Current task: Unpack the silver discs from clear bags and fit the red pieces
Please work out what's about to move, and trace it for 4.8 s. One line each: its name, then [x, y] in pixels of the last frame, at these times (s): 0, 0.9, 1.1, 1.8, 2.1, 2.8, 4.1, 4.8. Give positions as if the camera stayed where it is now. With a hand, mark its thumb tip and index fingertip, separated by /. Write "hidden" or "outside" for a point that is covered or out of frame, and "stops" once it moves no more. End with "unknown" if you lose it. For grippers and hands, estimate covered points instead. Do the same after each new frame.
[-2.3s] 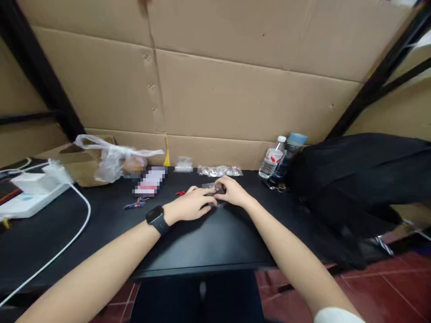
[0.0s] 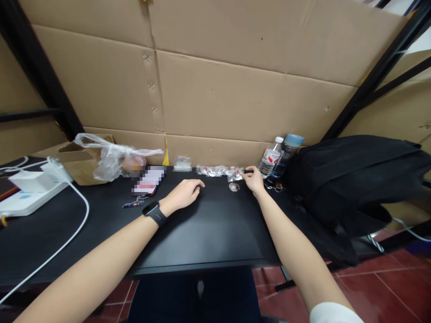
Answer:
silver disc: [234, 187] [235, 185] [236, 184] [209, 183] [208, 184] [209, 185] [212, 200] [212, 200]
silver disc: hidden hidden hidden hidden hidden hidden [235, 187] [229, 181]
small red piece: hidden hidden [189, 190] [205, 183] [206, 184] [207, 186] [212, 199] [212, 199]
left hand: [199, 188]/[205, 188] [186, 192]/[185, 195] [189, 188]/[187, 192] [206, 183]/[206, 185] [206, 184]/[206, 186] [206, 187]/[206, 188] [182, 192]/[181, 194] [190, 179]/[190, 181]
right hand: [242, 174]/[244, 172] [233, 192]/[231, 185] [235, 192]/[232, 184] [208, 193]/[209, 179] [207, 194]/[209, 179] [211, 186]/[210, 188] [237, 196]/[231, 189] [225, 188]/[223, 179]

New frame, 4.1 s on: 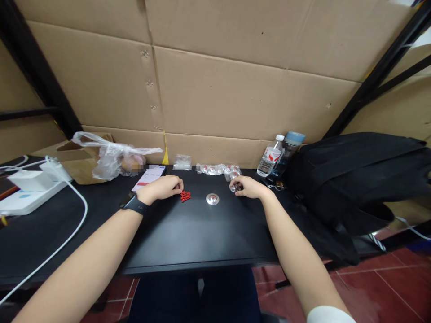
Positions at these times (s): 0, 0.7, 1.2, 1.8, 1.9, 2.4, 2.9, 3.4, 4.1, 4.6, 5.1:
silver disc: [213, 199] [213, 199] [213, 199] [213, 199] [213, 199] [213, 199] [213, 199] [213, 199] [211, 200] [210, 200] [206, 182]
silver disc: [235, 186] [229, 179] [209, 181] [208, 182] [208, 181] [210, 182] [210, 183] [206, 188] [224, 195] [223, 196] [215, 181]
small red piece: [213, 197] [213, 197] [213, 197] [213, 197] [213, 197] [213, 197] [213, 197] hidden hidden hidden [204, 182]
small red piece: hidden [192, 178] [206, 182] [206, 182] [206, 182] [207, 184] [205, 184] [211, 187] [225, 192] [224, 193] [218, 181]
left hand: [181, 191]/[181, 192] [190, 178]/[189, 179] [207, 183]/[207, 184] [205, 181]/[206, 182] [204, 180]/[205, 182] [206, 182]/[206, 182] [206, 188]/[210, 178] [210, 198]/[208, 185] [210, 198]/[214, 201] [208, 195]/[210, 199] [203, 181]/[204, 184]
right hand: [238, 195]/[231, 188] [225, 187]/[223, 178] [209, 191]/[209, 175] [208, 191]/[210, 180] [208, 191]/[210, 180] [208, 190]/[212, 185] [210, 187]/[211, 188] [215, 187]/[214, 188] [228, 197]/[222, 189] [226, 196]/[225, 196] [216, 180]/[218, 181]

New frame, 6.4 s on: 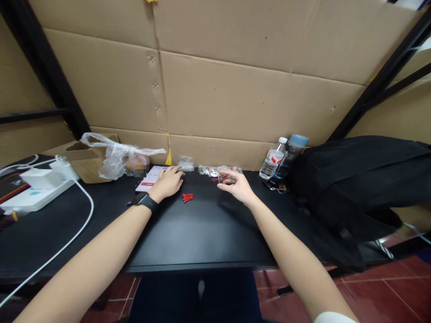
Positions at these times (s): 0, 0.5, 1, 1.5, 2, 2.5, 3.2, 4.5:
silver disc: [230, 179] [232, 179] [235, 179] [232, 188] hidden hidden hidden hidden
clear plastic bag: hidden [185, 167] [206, 186] [212, 187] [212, 191] stops
left hand: [181, 179]/[184, 175] [182, 180]/[184, 178] [204, 190]/[207, 188] [210, 200]/[213, 197] [211, 205]/[220, 203] [209, 207]/[220, 205] [209, 203]/[215, 201] [202, 206]/[218, 207]
right hand: [219, 186]/[219, 172] [221, 184]/[220, 171] [225, 184]/[223, 171] [225, 197]/[221, 186] [225, 201]/[226, 196] [221, 200]/[220, 195] [219, 201]/[220, 199] [217, 189]/[218, 182]

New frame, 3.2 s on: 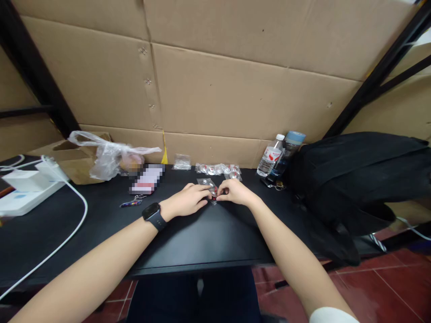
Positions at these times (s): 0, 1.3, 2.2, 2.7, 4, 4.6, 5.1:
clear plastic bag: [208, 188] [209, 190] [209, 184] [208, 190] [221, 176] [221, 176] hidden
silver disc: hidden hidden hidden hidden [235, 185] [233, 183] [223, 184]
small red piece: hidden hidden hidden hidden hidden [187, 194] [198, 185]
left hand: [207, 202]/[213, 200] [199, 205]/[216, 206] [200, 188]/[200, 180] [203, 196]/[204, 192] [183, 196]/[184, 197] [184, 194]/[186, 194] [195, 183]/[198, 185]
right hand: [217, 200]/[218, 197] [214, 188]/[216, 181] [217, 189]/[218, 179] [212, 199]/[211, 191] [233, 194]/[230, 186] [228, 192]/[227, 184] [219, 193]/[216, 182]

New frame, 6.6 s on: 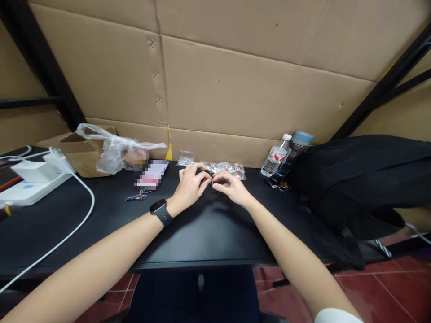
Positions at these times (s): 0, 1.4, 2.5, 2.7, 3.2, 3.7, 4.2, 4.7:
silver disc: [212, 179] [218, 197] stops
silver disc: hidden [239, 186] [217, 178] [214, 179] [212, 179] [214, 179] [215, 181] [207, 186]
small red piece: [210, 180] [218, 195] [218, 195] [218, 195] [218, 195] [218, 195] [218, 195] [214, 189]
small red piece: hidden [190, 189] [210, 180] [211, 180] [210, 179] [212, 180] [214, 183] [213, 185]
left hand: [209, 180]/[210, 180] [190, 185]/[189, 189] [210, 181]/[209, 181] [211, 180]/[210, 181] [210, 178]/[209, 178] [211, 179]/[211, 179] [212, 181]/[212, 180] [214, 187]/[213, 188]
right hand: [213, 186]/[213, 183] [238, 194]/[232, 184] [216, 186]/[218, 174] [214, 188]/[216, 174] [212, 189]/[217, 178] [213, 186]/[217, 181] [216, 183]/[215, 184] [216, 186]/[216, 186]

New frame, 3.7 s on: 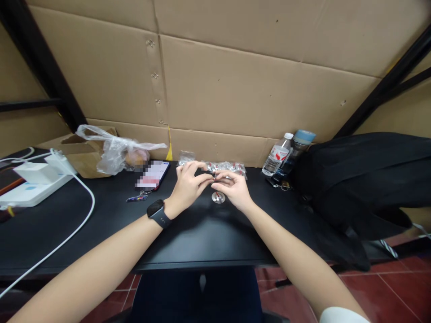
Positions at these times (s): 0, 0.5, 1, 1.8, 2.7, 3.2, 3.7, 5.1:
silver disc: [218, 197] [218, 197] [218, 197] [212, 178] [213, 178] [216, 179] [224, 178] [229, 177]
silver disc: [215, 179] [216, 181] [209, 186] [218, 177] [222, 180] [226, 180] [231, 179] [236, 178]
small red piece: [218, 196] [218, 196] [215, 190] [209, 181] hidden hidden hidden hidden
clear plastic bag: hidden hidden hidden hidden [188, 159] [188, 159] [188, 159] [208, 181]
left hand: [212, 179]/[212, 179] [213, 181]/[213, 180] [215, 187]/[214, 188] [210, 179]/[209, 181] [208, 179]/[209, 180] [210, 179]/[208, 181] [189, 175]/[190, 167] [213, 194]/[216, 190]
right hand: [214, 187]/[218, 181] [217, 183]/[217, 185] [217, 186]/[217, 186] [220, 177]/[223, 179] [213, 188]/[212, 172] [214, 187]/[213, 173] [222, 185]/[220, 172] [231, 185]/[226, 173]

